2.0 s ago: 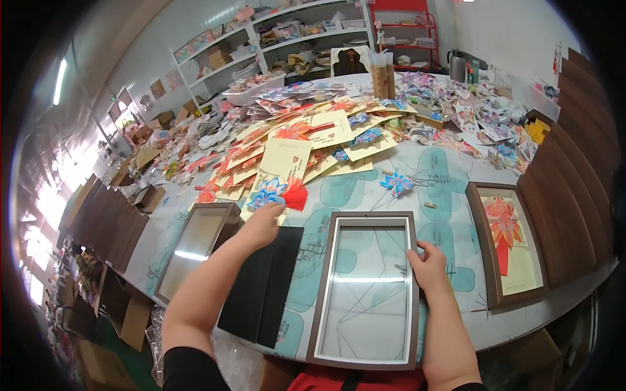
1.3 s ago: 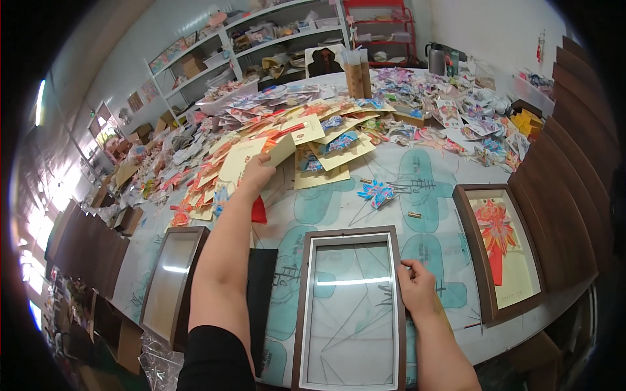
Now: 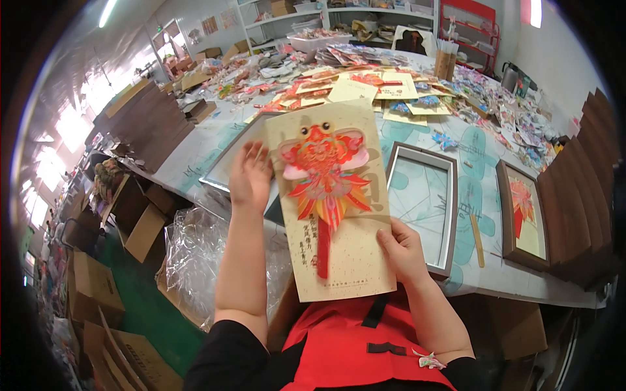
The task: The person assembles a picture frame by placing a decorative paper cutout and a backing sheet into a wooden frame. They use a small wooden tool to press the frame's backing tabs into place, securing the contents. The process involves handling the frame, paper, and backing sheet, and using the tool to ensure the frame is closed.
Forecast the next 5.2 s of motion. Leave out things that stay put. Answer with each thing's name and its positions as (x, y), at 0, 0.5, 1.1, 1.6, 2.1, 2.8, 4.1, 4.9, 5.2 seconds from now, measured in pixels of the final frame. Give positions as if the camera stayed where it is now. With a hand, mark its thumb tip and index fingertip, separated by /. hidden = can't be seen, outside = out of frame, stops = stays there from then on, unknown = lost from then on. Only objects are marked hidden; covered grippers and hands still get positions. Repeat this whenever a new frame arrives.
cream card with red goldfish cutout and tassel: (329, 199) (362, 212) (381, 199) (394, 190) (386, 193) (392, 182) (406, 222) stops
left hand: (244, 148)/(254, 141) (338, 242)/(334, 236) (234, 252)/(221, 234) (332, 220)/(335, 196) (338, 233)/(335, 209) (352, 264)/(350, 247) (341, 320)/(335, 324) (315, 325)/(318, 317) (324, 327)/(329, 317)
right hand: (379, 231)/(371, 219) (394, 247)/(390, 237) (418, 235)/(413, 223) (425, 239)/(422, 225) (420, 239)/(416, 226) (427, 234)/(424, 220) (412, 270)/(413, 256) (356, 312)/(354, 302) (346, 330)/(340, 320)

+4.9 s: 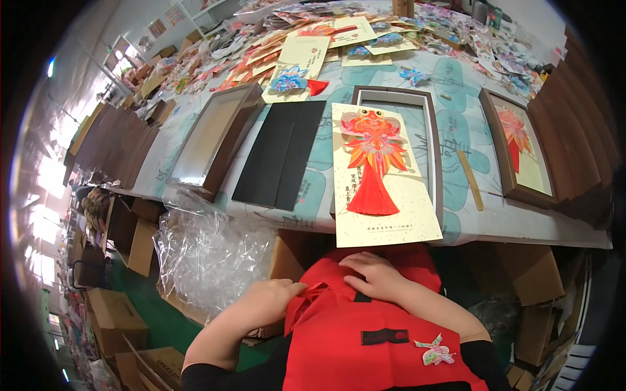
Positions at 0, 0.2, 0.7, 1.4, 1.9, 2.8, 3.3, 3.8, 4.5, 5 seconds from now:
cream card with red goldfish cutout and tassel: (379, 172) (379, 172) (379, 172) (302, 88) (228, 56) (264, 50) (266, 53) (268, 55) (366, 159) (366, 161)
red-handled scissors: hidden hidden (350, 284) (373, 289) (398, 220) (384, 202) (382, 197) (380, 222) (387, 236) (369, 253)
left hand: (304, 303)/(307, 292) (311, 305)/(313, 293) (246, 206)/(248, 208) (263, 127)/(263, 114) (184, 89)/(187, 73) (196, 76)/(203, 56) unknown
right hand: (346, 281)/(343, 269) (337, 302)/(330, 292) (373, 280)/(372, 277) (387, 297)/(385, 285) (406, 262)/(419, 210) (399, 236)/(407, 197) (409, 216)/(405, 201) (405, 233)/(399, 215) (394, 259)/(413, 242) (387, 266)/(401, 256)

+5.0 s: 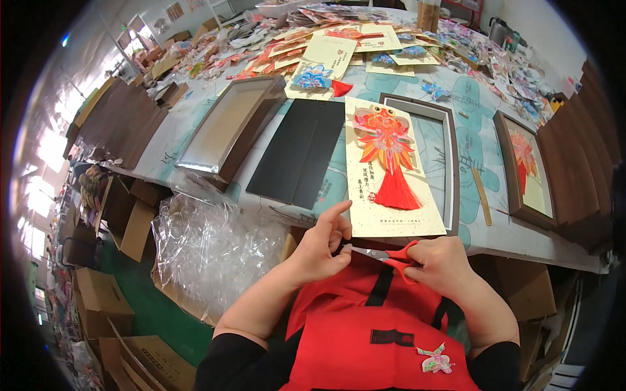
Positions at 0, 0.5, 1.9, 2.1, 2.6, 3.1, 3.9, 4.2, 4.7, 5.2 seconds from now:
cream card with red goldfish cutout and tassel: (389, 166) (389, 166) (389, 166) (389, 166) (389, 166) (389, 166) (367, 113) (358, 134) (274, 159) (274, 189)
red-handled scissors: (389, 257) (383, 264) (337, 300) (328, 306) hidden hidden hidden hidden hidden hidden
left hand: (347, 250)/(348, 201) (348, 261)/(361, 212) (324, 314)/(332, 292) (318, 318)/(327, 306) (325, 306)/(328, 293) (323, 307)/(327, 299) (310, 135)/(315, 129) (305, 138)/(310, 122) (306, 155)/(296, 121) (213, 179)/(232, 153)
right hand: (404, 271)/(418, 263) (407, 277)/(416, 268) (390, 282)/(382, 271) (401, 279)/(394, 268) (390, 287)/(383, 276) (406, 269)/(400, 260) (444, 227)/(440, 217) (404, 167)/(391, 158) (355, 168)/(349, 172) (345, 191)/(338, 182)

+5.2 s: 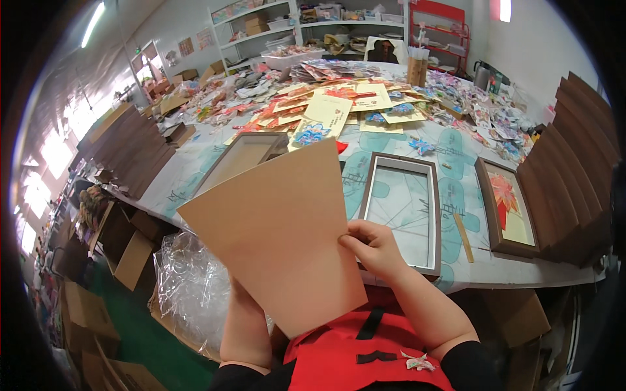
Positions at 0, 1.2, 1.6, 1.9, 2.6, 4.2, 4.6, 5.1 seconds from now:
cream card with red goldfish cutout and tassel: (284, 235) (406, 217) (405, 214) (403, 214) (397, 206) (402, 216) (405, 215) (405, 210)
left hand: (230, 222)/(247, 202) (274, 245)/(278, 238) (274, 245)/(277, 238) (275, 246)/(279, 240) (291, 244)/(295, 238) (310, 264)/(315, 259) (336, 261)/(340, 254) (387, 264)/(391, 260)
right hand: (342, 239)/(336, 231) (439, 206)/(437, 202) (438, 204)/(436, 200) (437, 204)/(434, 201) (427, 187)/(428, 178) (432, 210)/(433, 200) (428, 269)/(434, 245) (424, 271)/(424, 267)

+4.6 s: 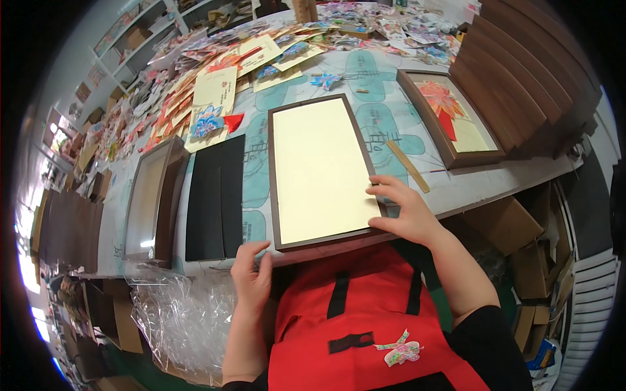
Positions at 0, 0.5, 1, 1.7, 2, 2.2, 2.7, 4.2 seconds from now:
black backing board: (216, 199) (216, 199) (216, 199) (216, 199) (216, 199) (216, 199) (218, 203) (300, 172)
left hand: (268, 253)/(267, 244) (322, 233)/(324, 228) (320, 224)/(314, 207) (345, 137)/(339, 121) (339, 135)/(336, 118) (278, 157)/(265, 135) (217, 209)/(196, 192) (282, 234)/(264, 189)
right hand: (374, 221)/(370, 191) (370, 223)/(368, 219) (370, 209)/(366, 199) (364, 205)/(358, 200) (362, 207)/(356, 201) (366, 205)/(359, 200) (366, 203)/(359, 199) (374, 200)/(360, 178)

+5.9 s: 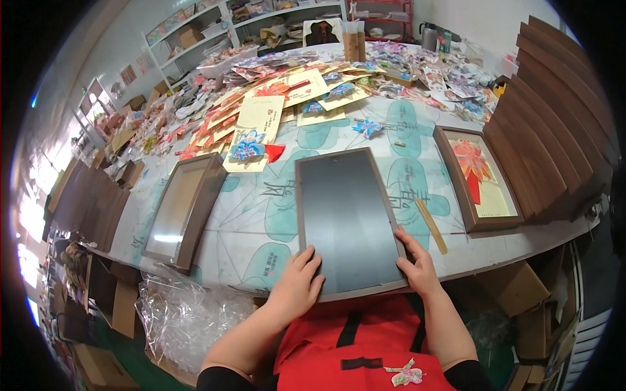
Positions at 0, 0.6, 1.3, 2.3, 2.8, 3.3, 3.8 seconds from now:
black backing board: (348, 223) (331, 229) (317, 231) stops
brown wooden picture frame: (349, 224) (336, 232) (325, 231) stops
flat wooden stick tool: (431, 226) (430, 204) (315, 167) (286, 194) (298, 196) (303, 267) (309, 270)
left hand: (320, 277)/(318, 255) (345, 231)/(333, 203) (348, 227)/(334, 198) (350, 224)/(341, 196) (345, 251)/(338, 225) (349, 314)/(348, 291) (348, 312)/(347, 292)
right hand: (398, 259)/(395, 233) (431, 211)/(437, 209) (322, 167)/(319, 166) (304, 198)/(293, 194) (314, 201)/(302, 194) (329, 268)/(310, 264) (334, 275)/(318, 270)

